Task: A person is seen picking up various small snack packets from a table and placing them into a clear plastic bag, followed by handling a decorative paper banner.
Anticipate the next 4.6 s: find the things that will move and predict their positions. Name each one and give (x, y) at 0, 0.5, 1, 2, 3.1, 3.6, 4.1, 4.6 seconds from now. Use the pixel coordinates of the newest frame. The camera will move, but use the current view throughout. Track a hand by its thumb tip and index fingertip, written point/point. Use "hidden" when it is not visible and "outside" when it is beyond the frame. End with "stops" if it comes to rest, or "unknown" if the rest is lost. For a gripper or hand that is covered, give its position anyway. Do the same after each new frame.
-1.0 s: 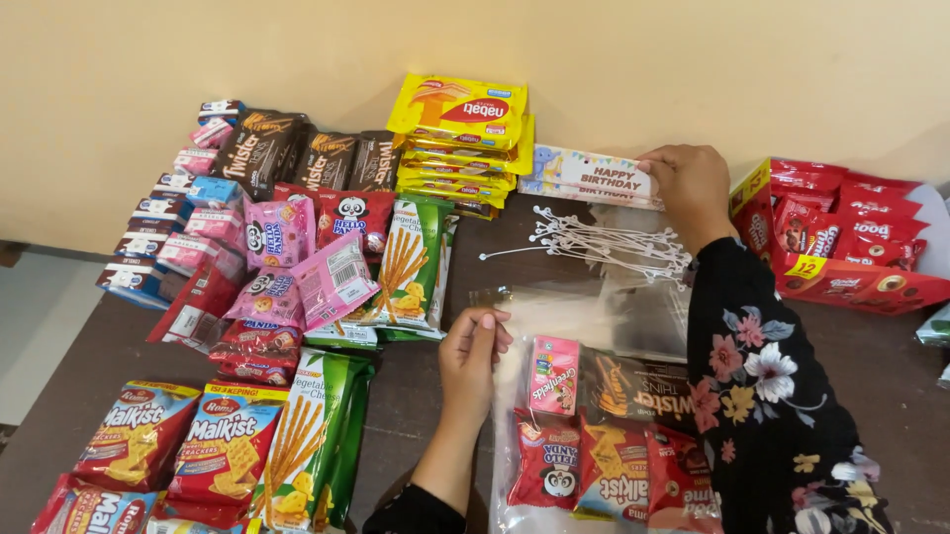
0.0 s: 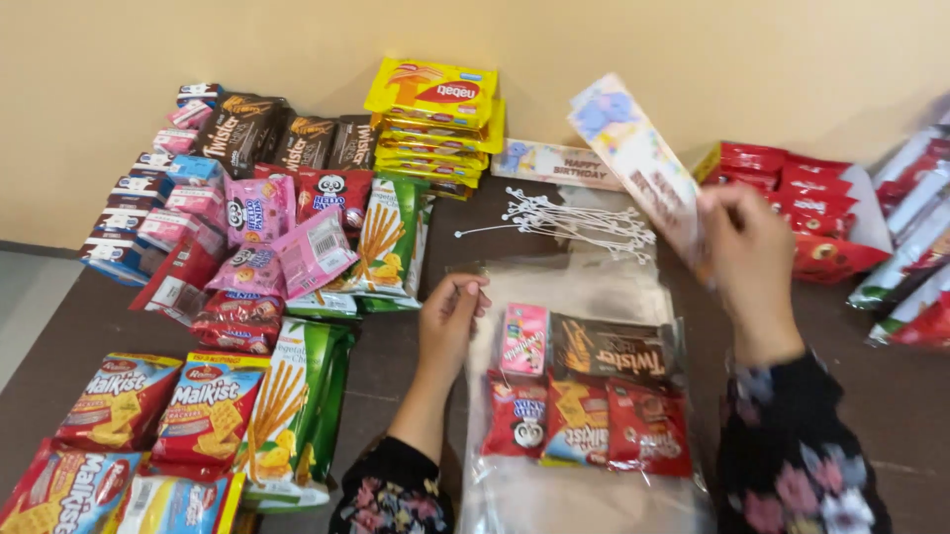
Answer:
Happy Birthday paper banner with cartoon animals: (650, 175) (751, 368) (777, 360) (788, 302) (787, 332) (769, 338) (796, 378) (767, 384)
left hand: (475, 286)/(486, 287) (630, 436)/(636, 385) outside/(683, 524) (685, 525)/(671, 521) (672, 500)/(679, 502) (669, 490)/(680, 486) (690, 513)/(682, 492) (675, 498)/(685, 500)
right hand: (706, 204)/(700, 207) (771, 447)/(772, 441) outside/(743, 512) (715, 529)/(713, 503) (695, 491)/(701, 490) (688, 499)/(681, 469) (684, 473)/(694, 480) (687, 478)/(698, 492)

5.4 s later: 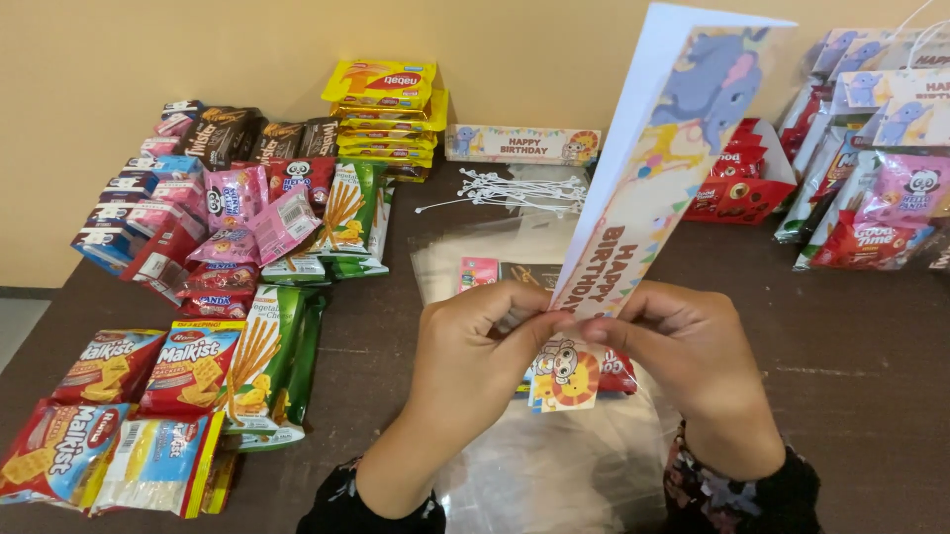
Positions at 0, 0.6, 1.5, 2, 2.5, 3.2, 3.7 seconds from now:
Happy Birthday paper banner with cartoon animals: (619, 252) (609, 259) (604, 271) (598, 291) (600, 304) (587, 313) (588, 325)
left hand: (563, 318)/(561, 318) (559, 313)/(557, 307) (564, 315)/(565, 314) (568, 315)/(558, 297) (567, 321)/(563, 317) (557, 315)/(553, 310) (566, 319)/(562, 319)
right hand: (588, 327)/(594, 330) (595, 322)/(598, 323) (594, 323)/(600, 319) (592, 324)/(609, 331) (605, 324)/(613, 321) (597, 336)/(588, 316) (606, 322)/(615, 325)

